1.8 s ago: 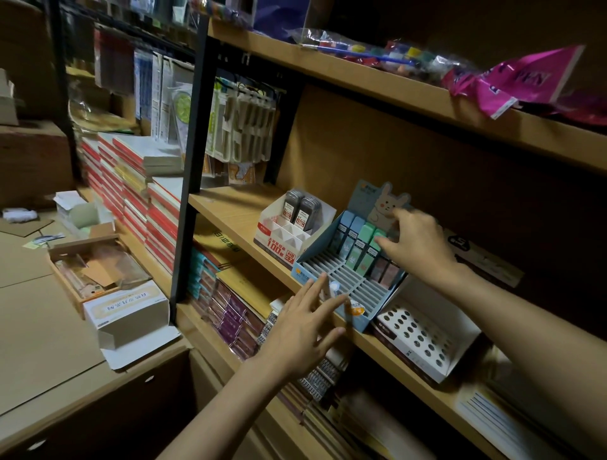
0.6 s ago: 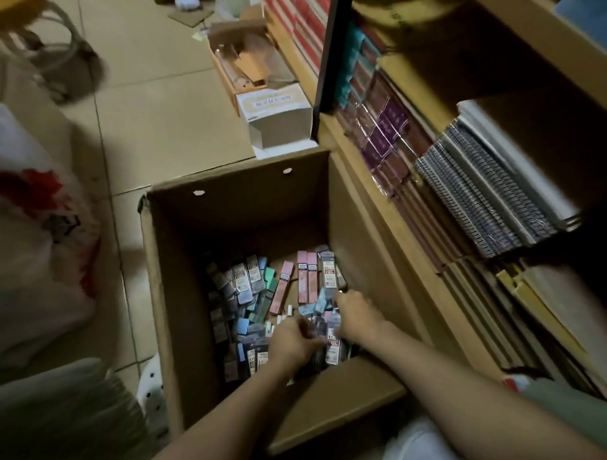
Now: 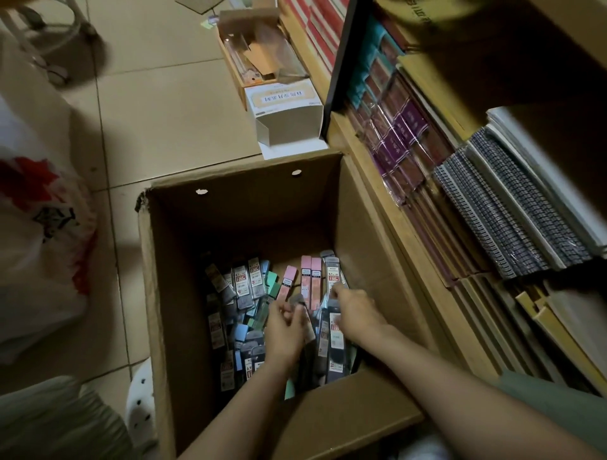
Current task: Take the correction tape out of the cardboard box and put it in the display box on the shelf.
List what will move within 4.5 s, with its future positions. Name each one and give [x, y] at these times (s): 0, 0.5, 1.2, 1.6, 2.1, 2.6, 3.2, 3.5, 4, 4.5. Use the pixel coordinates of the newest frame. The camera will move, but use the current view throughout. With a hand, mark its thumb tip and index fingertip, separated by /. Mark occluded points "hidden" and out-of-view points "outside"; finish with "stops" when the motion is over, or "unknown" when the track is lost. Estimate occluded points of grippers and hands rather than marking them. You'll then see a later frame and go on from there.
pair of dark grey labelled cases: [307, 324] [299, 286] [272, 287] [296, 236] [522, 125] outside outside outside outside outside
slim pink case: [316, 283] [314, 282] [311, 282] [320, 250] hidden hidden hidden hidden hidden hidden
left hand: [299, 307]/[297, 309] [306, 286]/[299, 271] [279, 284]/[261, 273] [306, 239]/[292, 222] [577, 133]/[575, 77] outside outside outside outside outside
right hand: [347, 313]/[331, 294] [310, 277]/[305, 261] [308, 294]/[312, 255] [328, 241]/[326, 221] outside unknown

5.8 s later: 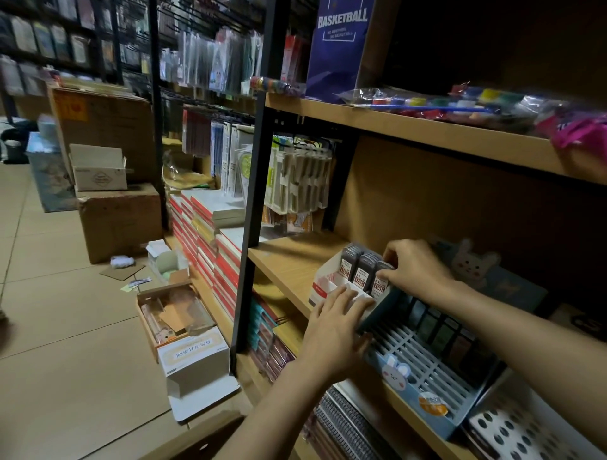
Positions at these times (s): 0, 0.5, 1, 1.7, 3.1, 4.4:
dark grey labelled case: hidden hidden hidden outside outside [272, 417]
left hand: [372, 333]/[373, 292] [373, 344]/[372, 298] outside outside outside [278, 411]/[285, 369]
right hand: [378, 273]/[383, 263] [389, 270]/[390, 265] outside outside outside [299, 441]/[316, 416]

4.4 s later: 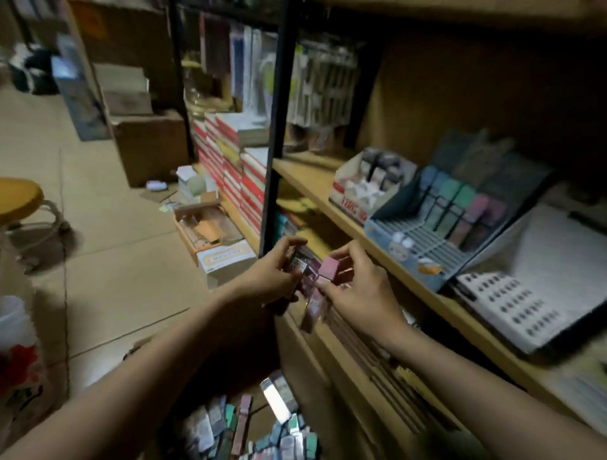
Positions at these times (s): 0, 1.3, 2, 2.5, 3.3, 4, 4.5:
slim pink case: [320, 292] [480, 221] [478, 219] [479, 200] hidden hidden hidden
dark grey labelled case: [296, 273] [365, 253] [366, 238] [358, 209] [404, 162] [394, 181] [394, 180]
left hand: [301, 269]/[306, 241] [371, 243]/[369, 218] [368, 228]/[375, 211] [361, 219]/[368, 201] [384, 220]/[388, 179] [381, 226]/[388, 182] [381, 224]/[388, 181]
right hand: [317, 281]/[331, 263] [486, 210]/[494, 201] [483, 205]/[491, 193] [355, 205]/[352, 193] [400, 143]/[409, 140] [392, 172]/[399, 159] [392, 164]/[401, 148]

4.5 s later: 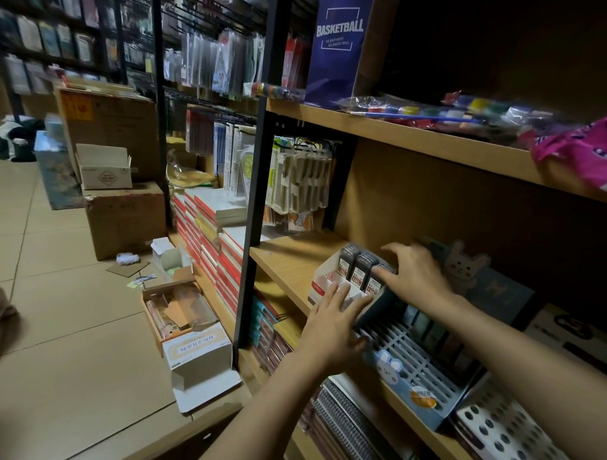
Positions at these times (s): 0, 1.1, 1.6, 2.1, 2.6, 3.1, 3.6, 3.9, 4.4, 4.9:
slim pink case: hidden outside outside outside outside outside outside outside [256, 403] [298, 332]
slim green case: hidden outside outside outside outside outside outside outside [240, 388] [280, 318]
dark grey labelled case: hidden outside outside outside outside outside outside outside [304, 379] [370, 264]
left hand: [366, 335]/[370, 287] outside outside outside outside outside outside outside [267, 404]/[266, 387] [302, 335]/[303, 318]
right hand: [374, 267]/[381, 248] outside outside outside outside outside outside outside [302, 374]/[309, 344] [369, 249]/[378, 233]

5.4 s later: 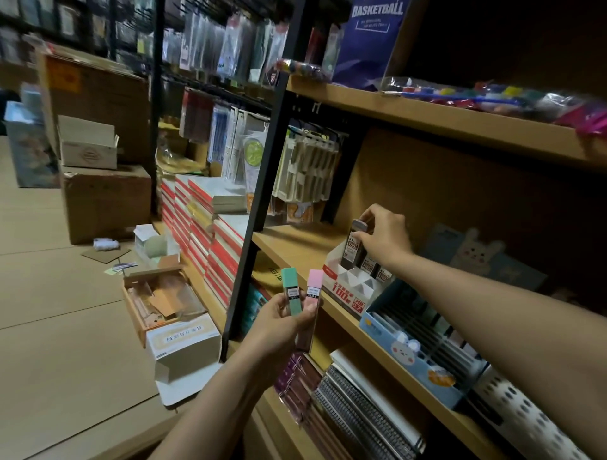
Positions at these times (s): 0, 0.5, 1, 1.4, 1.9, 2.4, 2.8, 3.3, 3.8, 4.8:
slim pink case: [310, 304] [315, 310] [329, 306] [392, 320] [480, 321] [469, 323] stops
slim green case: [292, 292] [298, 298] [311, 293] [352, 311] [379, 325] [385, 329] [397, 328] [452, 288] [434, 299] [432, 296]
dark grey labelled case: [353, 246] [351, 253] [347, 254] [341, 258] stops
left hand: [316, 308]/[312, 294] [321, 312]/[316, 297] [335, 307]/[327, 291] [370, 315]/[376, 306] [383, 335]/[391, 331] [399, 361]/[389, 322] [410, 358]/[409, 327] [426, 383]/[423, 335] [414, 384]/[420, 339] outside
right hand: [354, 231]/[361, 222] [353, 235]/[359, 236] [359, 240]/[356, 232] [406, 305]/[409, 285] [489, 310]/[495, 297] [472, 313]/[479, 303] [425, 309]/[423, 293] [465, 266]/[463, 246] [437, 282]/[441, 267] outside

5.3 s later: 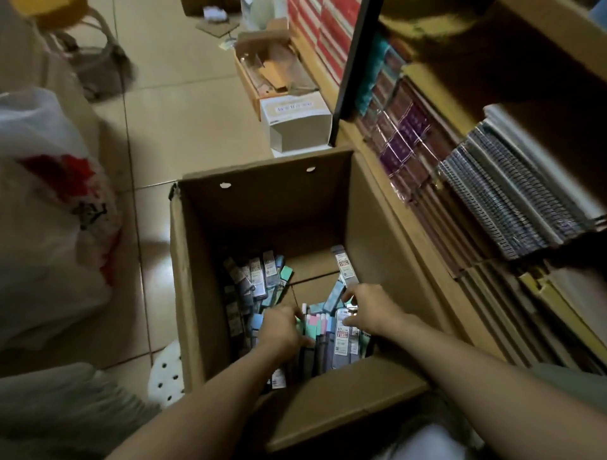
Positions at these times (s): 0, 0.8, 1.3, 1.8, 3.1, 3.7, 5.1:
slim green case: [299, 334] [301, 296] [301, 287] [287, 287] [481, 132] outside outside
dark grey labelled case: [342, 337] [342, 308] [312, 283] [297, 283] [601, 53] outside outside
slim light blue case: [334, 296] [334, 296] [333, 292] [332, 287] outside hidden outside
left hand: [314, 342]/[301, 318] [303, 288]/[301, 275] [315, 282]/[313, 265] [300, 282]/[292, 267] [573, 65]/[576, 10] outside outside
right hand: [343, 320]/[343, 300] [342, 296]/[337, 281] [342, 268]/[337, 268] [318, 296]/[323, 291] outside unknown

